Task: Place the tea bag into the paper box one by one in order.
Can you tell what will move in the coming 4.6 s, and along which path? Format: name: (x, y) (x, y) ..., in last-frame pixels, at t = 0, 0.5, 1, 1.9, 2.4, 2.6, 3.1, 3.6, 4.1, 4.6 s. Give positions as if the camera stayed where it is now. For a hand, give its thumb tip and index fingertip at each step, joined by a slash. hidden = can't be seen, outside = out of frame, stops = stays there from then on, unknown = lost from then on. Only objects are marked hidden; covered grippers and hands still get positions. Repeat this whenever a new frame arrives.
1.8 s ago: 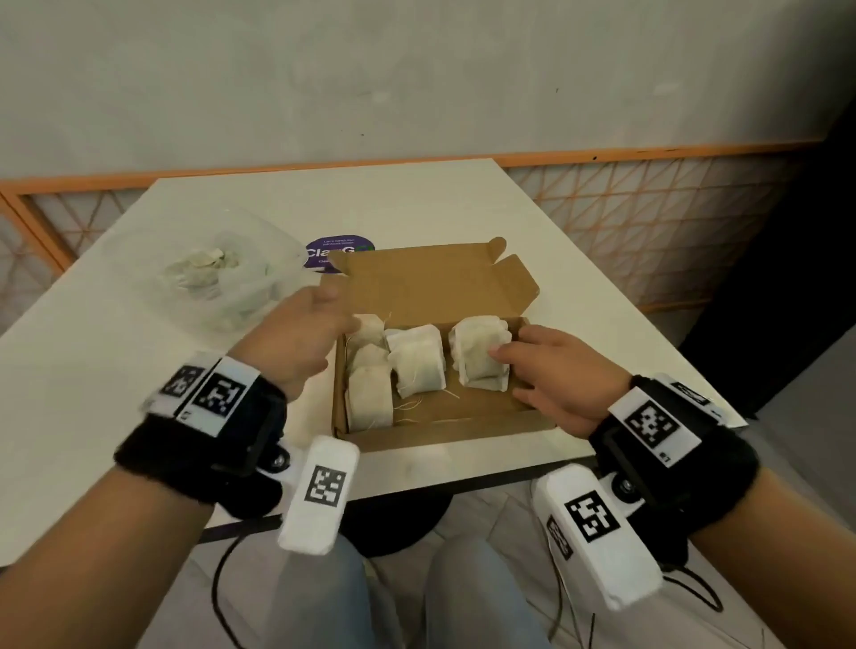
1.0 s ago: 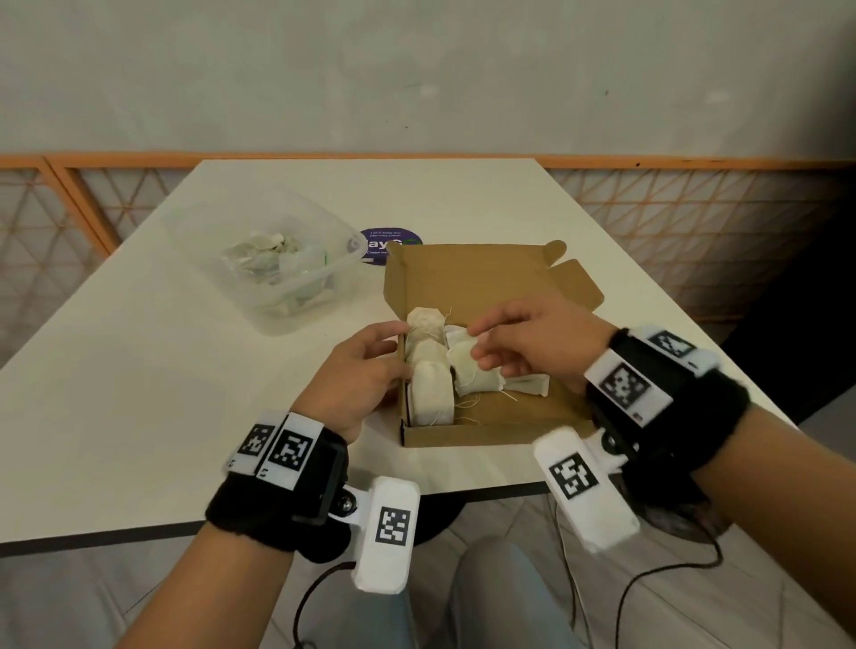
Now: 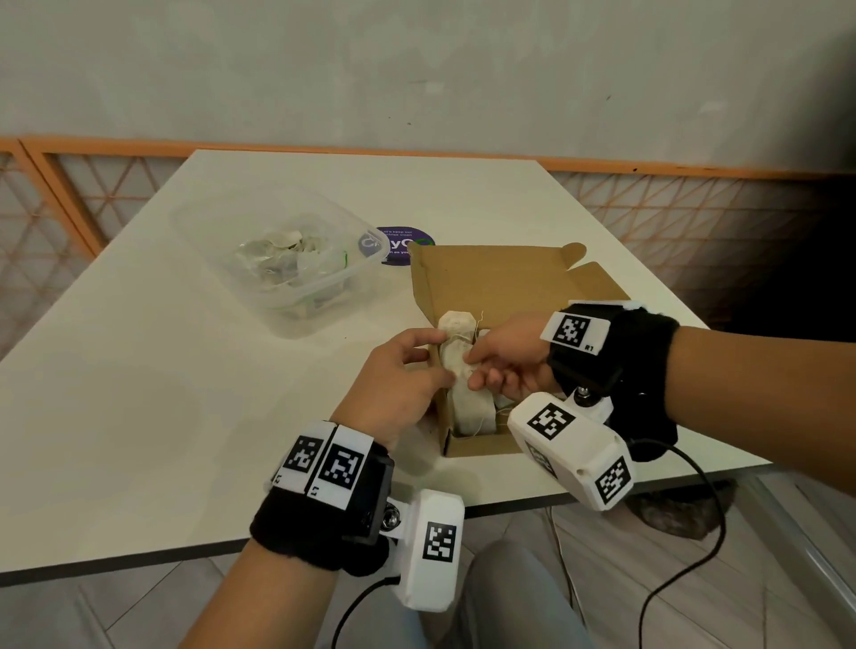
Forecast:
white tea bag with string: (457, 325) (457, 325) (457, 325) (457, 325) (457, 325) (458, 316) (464, 303) (463, 297) (469, 294) (476, 259)
left hand: (455, 374)/(459, 336) (451, 375)/(454, 337) (453, 376)/(452, 331) (452, 375)/(457, 323) (456, 374)/(444, 336) (454, 373)/(473, 330) (449, 372)/(474, 358) (453, 363)/(454, 317) (433, 298)/(431, 282) (449, 311)/(444, 292)
right hand: (464, 360)/(469, 382) (460, 358)/(463, 369) (471, 346)/(479, 355) (467, 408)/(483, 404) (489, 319)/(494, 298) (464, 319)/(473, 310) (474, 276)/(475, 278) (451, 278)/(457, 275) (457, 274)/(464, 270) (479, 235)/(476, 225)

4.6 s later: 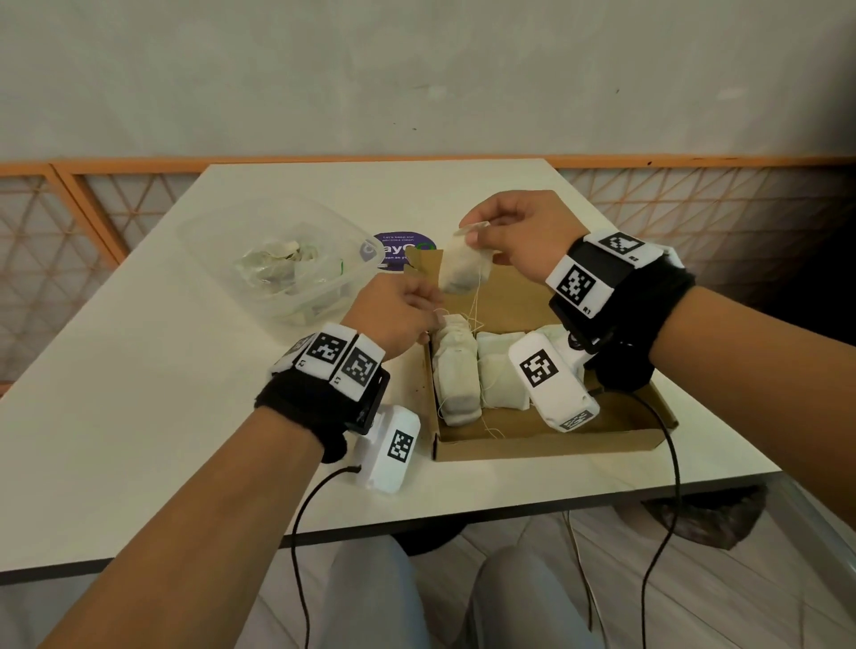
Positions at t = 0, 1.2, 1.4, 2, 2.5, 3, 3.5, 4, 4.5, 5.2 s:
white tea bag with string: (464, 264) (470, 385) (470, 377) (469, 350) (492, 322) (469, 334) (469, 312) (485, 342) (485, 333) (458, 395)
left hand: (442, 316)/(438, 296) (434, 335)/(453, 327) (418, 340)/(437, 341) (443, 367)/(455, 335) (447, 336)/(445, 322) (465, 383)/(478, 356) (469, 359)/(481, 325) (462, 315)/(480, 321) (483, 326)/(488, 338) (442, 374)/(431, 349)
right hand: (467, 239)/(462, 230) (459, 359)/(454, 357) (460, 352)/(454, 344) (481, 332)/(469, 312) (501, 310)/(502, 301) (479, 316)/(479, 309) (472, 293)/(469, 284) (499, 315)/(485, 294) (488, 324)/(489, 306) (458, 408)/(464, 388)

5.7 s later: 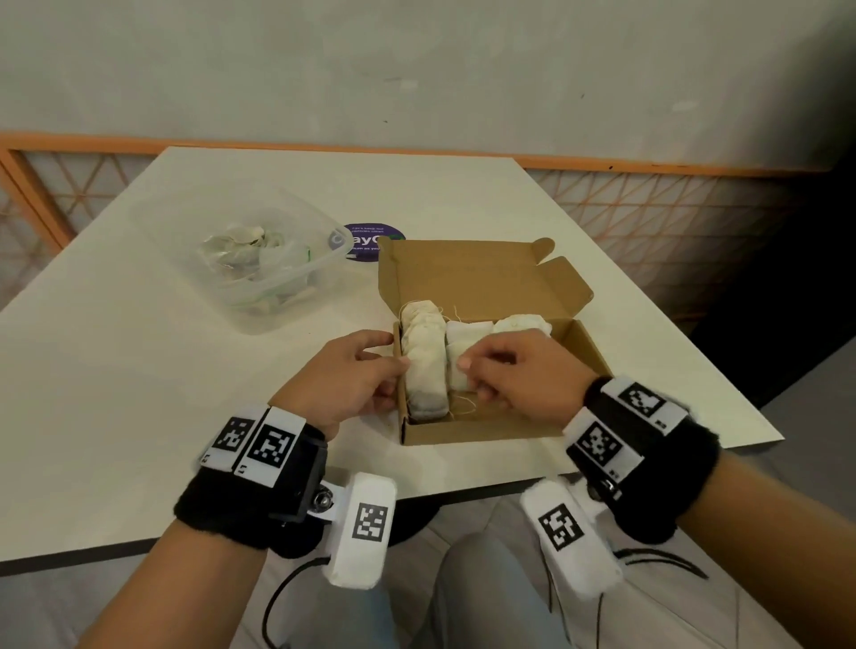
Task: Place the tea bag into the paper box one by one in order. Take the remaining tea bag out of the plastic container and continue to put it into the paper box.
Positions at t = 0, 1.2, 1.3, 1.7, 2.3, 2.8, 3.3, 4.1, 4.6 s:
left hand: (409, 357)/(403, 335) (408, 361)/(410, 343) (406, 361)/(409, 343) (407, 361)/(409, 344) (408, 362)/(412, 347) (408, 361)/(411, 345) (408, 360)/(411, 345) (352, 279)/(349, 269) (202, 272)/(197, 272)
right hand: (463, 361)/(457, 371) (477, 366)/(492, 369) (481, 367)/(490, 371) (488, 355)/(496, 360) (526, 351)/(543, 357) (525, 350)/(539, 361) (528, 354)/(540, 364) (510, 316)/(522, 315) (230, 238)/(246, 229)

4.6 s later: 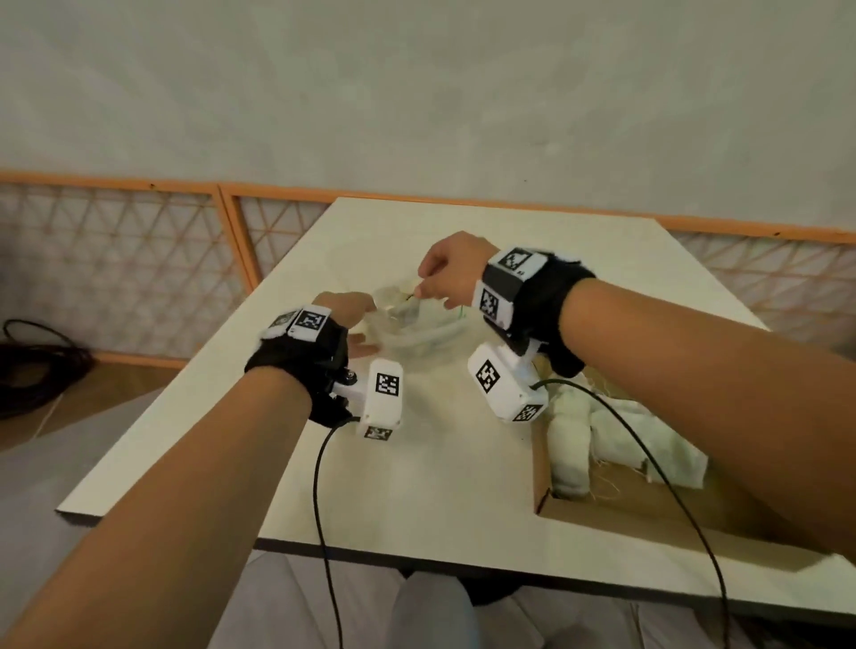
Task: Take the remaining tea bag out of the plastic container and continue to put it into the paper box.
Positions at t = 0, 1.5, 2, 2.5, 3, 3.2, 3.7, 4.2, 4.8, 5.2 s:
clear plastic container: (408, 308) (472, 334) stops
bunch of tea bags: (399, 305) (478, 251) (474, 248) (437, 268) (428, 253) (450, 271) (447, 250) (427, 223) (439, 232) (544, 294)
left hand: (375, 313)/(372, 313) (387, 265)/(364, 233) (404, 223)/(406, 246) (446, 248)/(445, 238) (420, 241)/(421, 224) (446, 234)/(457, 245) (442, 219)/(452, 228) (417, 193)/(432, 192) (437, 201)/(453, 198) (549, 265)/(570, 268)
right hand: (409, 290)/(419, 282) (481, 241)/(493, 216) (453, 240)/(443, 212) (459, 261)/(448, 217) (463, 274)/(469, 273) (481, 284)/(469, 267) (454, 306)/(451, 288) (484, 267)/(477, 223) (499, 301)/(477, 259) (553, 401)/(554, 322)

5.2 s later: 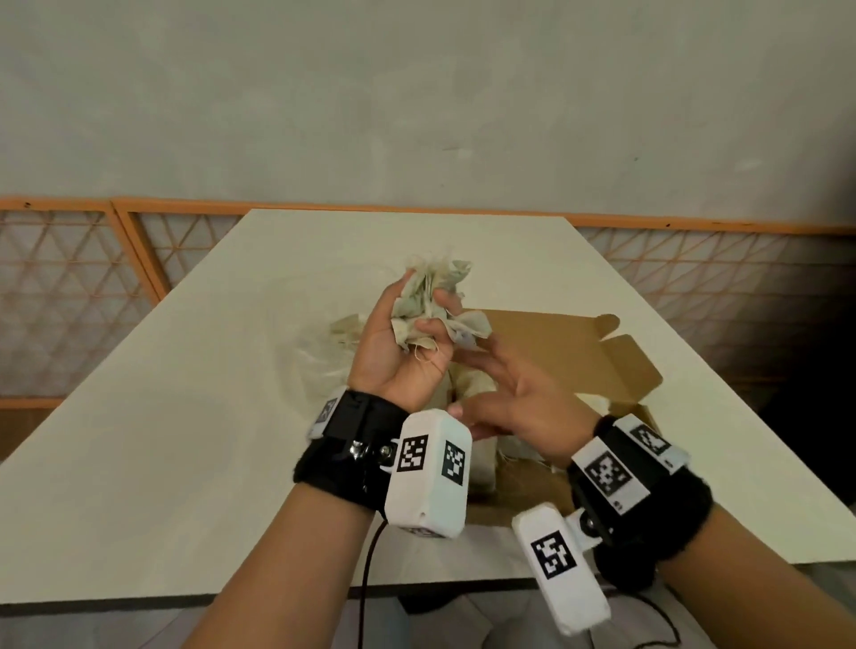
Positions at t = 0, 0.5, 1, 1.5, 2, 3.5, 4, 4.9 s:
bunch of tea bags: (431, 302) (456, 294) (513, 357) (515, 378) (455, 345) (496, 367) (490, 362) (489, 361)
white tea bag: hidden (559, 388) (615, 396) (594, 379) (488, 311) (536, 338) (528, 339) (522, 336)
white tea bag: hidden hidden hidden (532, 326) (505, 323) (580, 325) (583, 457) (579, 458)
left hand: (429, 274)/(454, 275) (452, 270)/(481, 266) (525, 341)/(524, 325) (576, 376)/(563, 368) (468, 302)/(467, 313) (520, 338)/(512, 336) (510, 326)/(503, 320) (507, 325)/(505, 324)
right hand: (445, 409)/(445, 329) (542, 376)/(534, 383) (605, 408)/(600, 386) (577, 370)/(574, 372) (500, 318)/(510, 320) (593, 305)/(599, 308) (581, 436)/(583, 430) (603, 426)/(582, 408)

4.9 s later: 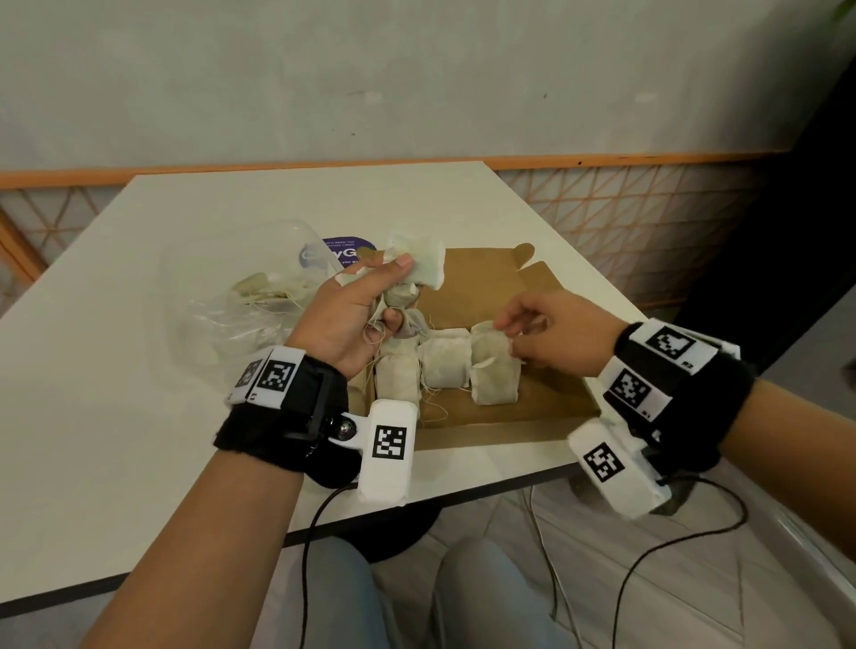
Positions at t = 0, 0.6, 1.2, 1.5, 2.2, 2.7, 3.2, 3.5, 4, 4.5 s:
bunch of tea bags: (397, 297) (397, 295) (397, 294) (394, 307) (383, 286) (383, 253) (297, 245) (317, 251) (321, 245) (405, 282)
white tea bag: (416, 261) (416, 261) (414, 256) (427, 270) (446, 368) stops
white tea bag with string: hidden hidden hidden hidden hidden hidden (397, 289) (408, 266) (392, 296) (445, 265)
left hand: (410, 258)/(409, 259) (406, 258)/(407, 255) (407, 256)/(409, 256) (413, 268)/(407, 270) (389, 253)/(389, 255) (380, 210)/(393, 218) (288, 205)/(296, 203) (318, 211)/(329, 215) (326, 207)/(342, 205) (425, 239)/(425, 256)
right hand: (513, 346)/(493, 332) (486, 362)/(486, 358) (446, 250)/(454, 252) (432, 259)/(438, 251) (437, 352)/(440, 347) (409, 320)/(378, 255) (412, 297)/(405, 274) (409, 272)/(407, 269) (404, 306)/(398, 305) (443, 270)/(437, 261)

